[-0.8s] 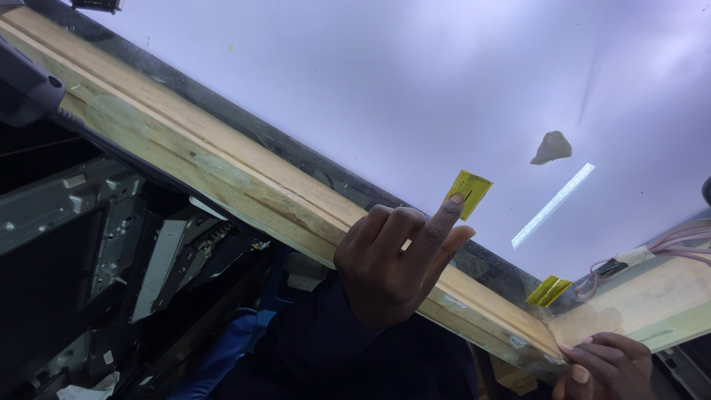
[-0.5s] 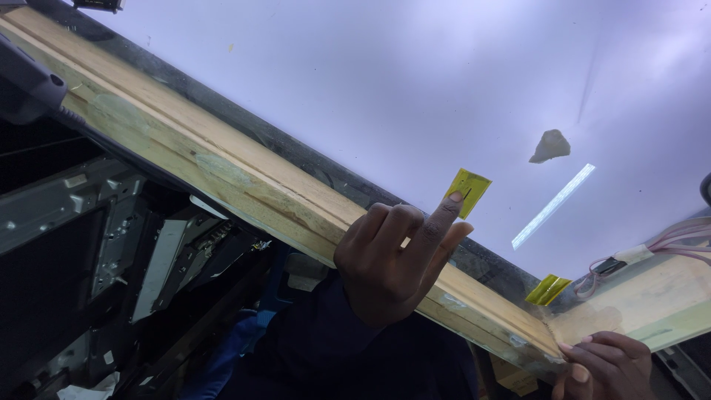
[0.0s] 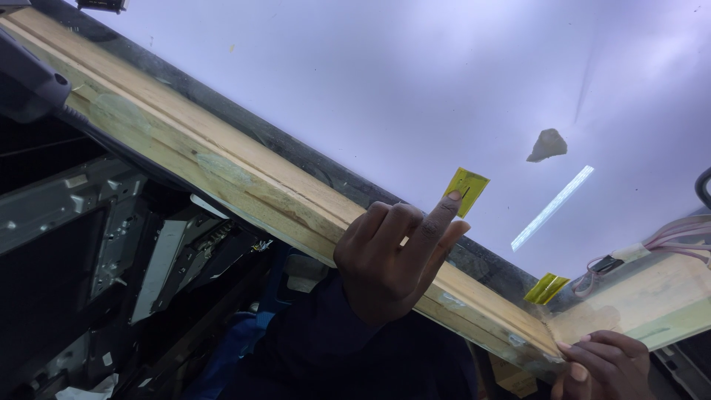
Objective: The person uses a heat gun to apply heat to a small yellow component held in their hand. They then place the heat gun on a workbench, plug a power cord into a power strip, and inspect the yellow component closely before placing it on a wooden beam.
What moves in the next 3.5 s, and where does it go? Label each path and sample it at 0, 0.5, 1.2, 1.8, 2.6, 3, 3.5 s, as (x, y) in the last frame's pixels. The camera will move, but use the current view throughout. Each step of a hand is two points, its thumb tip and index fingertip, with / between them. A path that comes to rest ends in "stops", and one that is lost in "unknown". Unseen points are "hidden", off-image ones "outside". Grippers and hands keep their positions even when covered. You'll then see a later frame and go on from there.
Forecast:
small yellow rectangular film: (467, 191) (453, 167) (399, 101) stops
small grey-white translucent scrap: (548, 146) (548, 146) (548, 146) (548, 146) (533, 160) (495, 303) outside
left hand: (466, 217)/(455, 196) (463, 218)/(463, 194) (429, 205)/(452, 190) (452, 238)/(441, 176) (535, 183)/(554, 165) (514, 318)/(513, 305) (436, 396)/(406, 393)
right hand: (583, 359)/(561, 344) (586, 364)/(563, 346) (596, 370)/(567, 346) (604, 396)/(572, 368) outside outside outside

